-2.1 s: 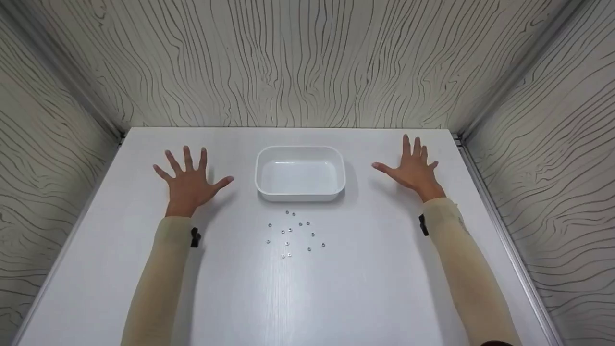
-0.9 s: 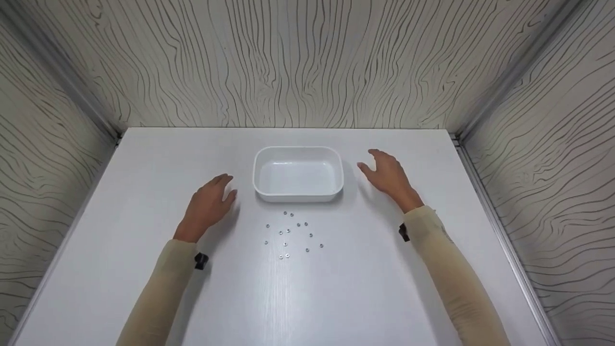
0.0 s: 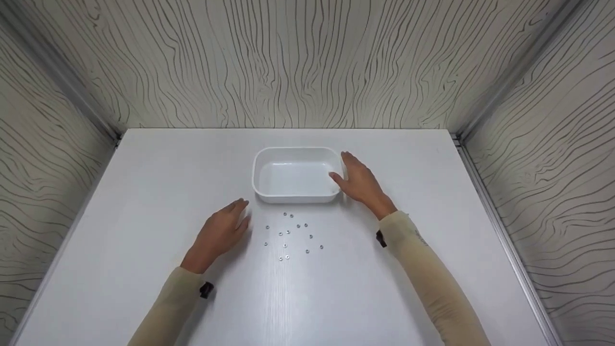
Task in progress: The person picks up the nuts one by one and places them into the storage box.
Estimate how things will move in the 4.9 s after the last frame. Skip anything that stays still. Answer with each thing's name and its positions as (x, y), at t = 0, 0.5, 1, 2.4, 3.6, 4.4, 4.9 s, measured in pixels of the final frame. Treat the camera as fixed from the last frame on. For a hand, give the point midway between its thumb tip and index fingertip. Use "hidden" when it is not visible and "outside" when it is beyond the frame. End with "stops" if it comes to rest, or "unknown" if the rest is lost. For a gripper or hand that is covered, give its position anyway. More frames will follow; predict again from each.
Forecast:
small silver nut: (266, 244) (266, 244) (266, 244) hidden (267, 243) (276, 238) (288, 229)
left hand: (256, 218) (260, 230) (265, 237) (269, 254) (269, 257) (277, 250) (291, 242)

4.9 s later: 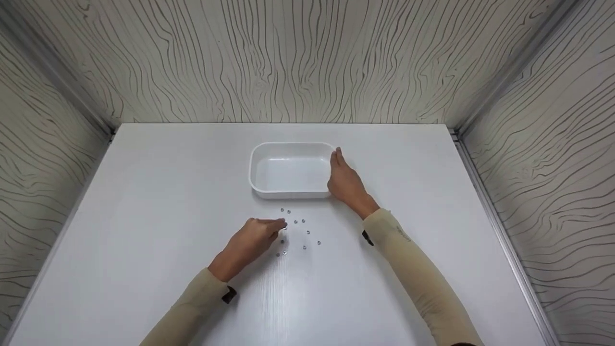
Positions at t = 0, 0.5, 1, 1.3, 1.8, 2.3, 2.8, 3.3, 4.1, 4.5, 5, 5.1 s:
small silver nut: (285, 225) (288, 214) (290, 201) (291, 192) (285, 183) (287, 172) (287, 162) (285, 159) (301, 178) stops
left hand: (288, 238) (293, 226) (295, 212) (297, 204) (293, 191) (293, 177) (293, 167) (291, 167) (295, 171) (295, 183) (291, 199) (291, 207)

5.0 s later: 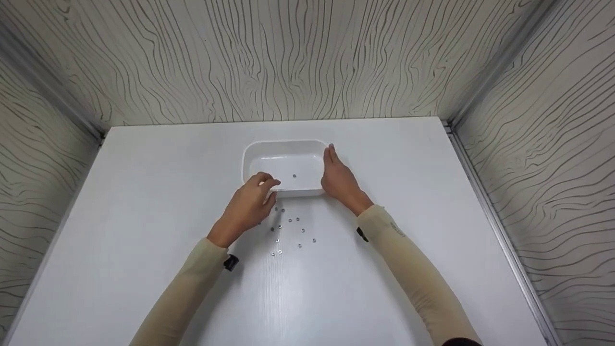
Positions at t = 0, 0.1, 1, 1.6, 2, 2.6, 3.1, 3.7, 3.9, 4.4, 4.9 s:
small silver nut: hidden hidden hidden hidden hidden (260, 224) (260, 224) (260, 223) (260, 221) (266, 220) (273, 214)
left hand: (285, 197) (285, 206) (271, 225) (267, 235) (264, 235) (261, 239) (260, 239) (261, 237) (262, 235) (268, 234) (275, 230)

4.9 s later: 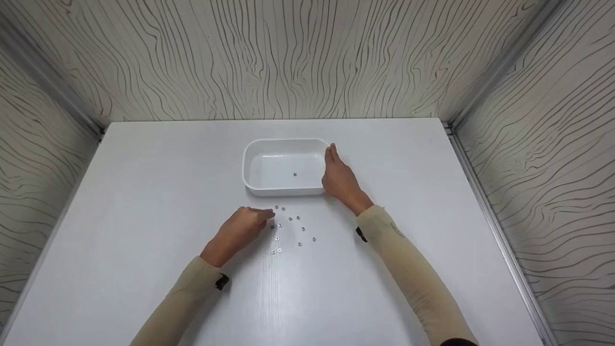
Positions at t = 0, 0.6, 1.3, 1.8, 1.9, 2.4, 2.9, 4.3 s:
small silver nut: (274, 212) (278, 205) (283, 190) (284, 178) (283, 176) (283, 169) (284, 162) (287, 162)
left hand: (275, 228) (283, 219) (288, 202) (290, 189) (291, 186) (289, 176) (290, 168) (287, 160)

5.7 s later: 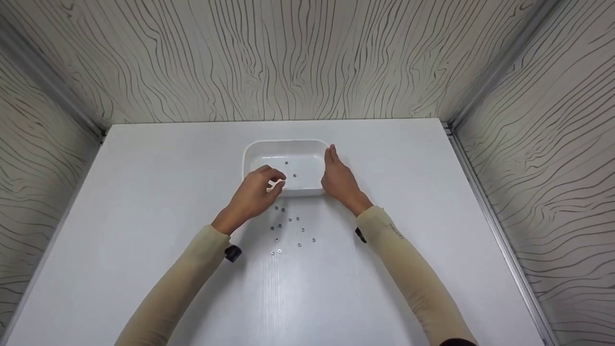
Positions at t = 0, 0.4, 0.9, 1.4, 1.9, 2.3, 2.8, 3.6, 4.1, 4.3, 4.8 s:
left hand: (292, 191) (288, 209) (288, 227) (287, 243) (282, 255) (276, 262) (278, 262) (277, 262) (275, 263) stops

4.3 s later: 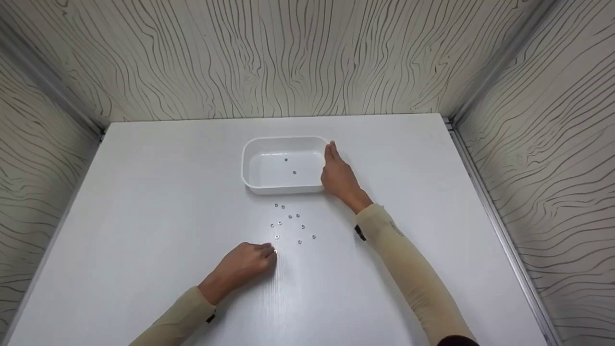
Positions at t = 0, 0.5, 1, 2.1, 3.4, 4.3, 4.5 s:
small silver nut: (272, 249) (269, 248) (264, 241) (264, 237) (277, 234) (277, 216) (277, 211)
left hand: (274, 260) (271, 259) (265, 254) (268, 251) (280, 249) (282, 228) (284, 223)

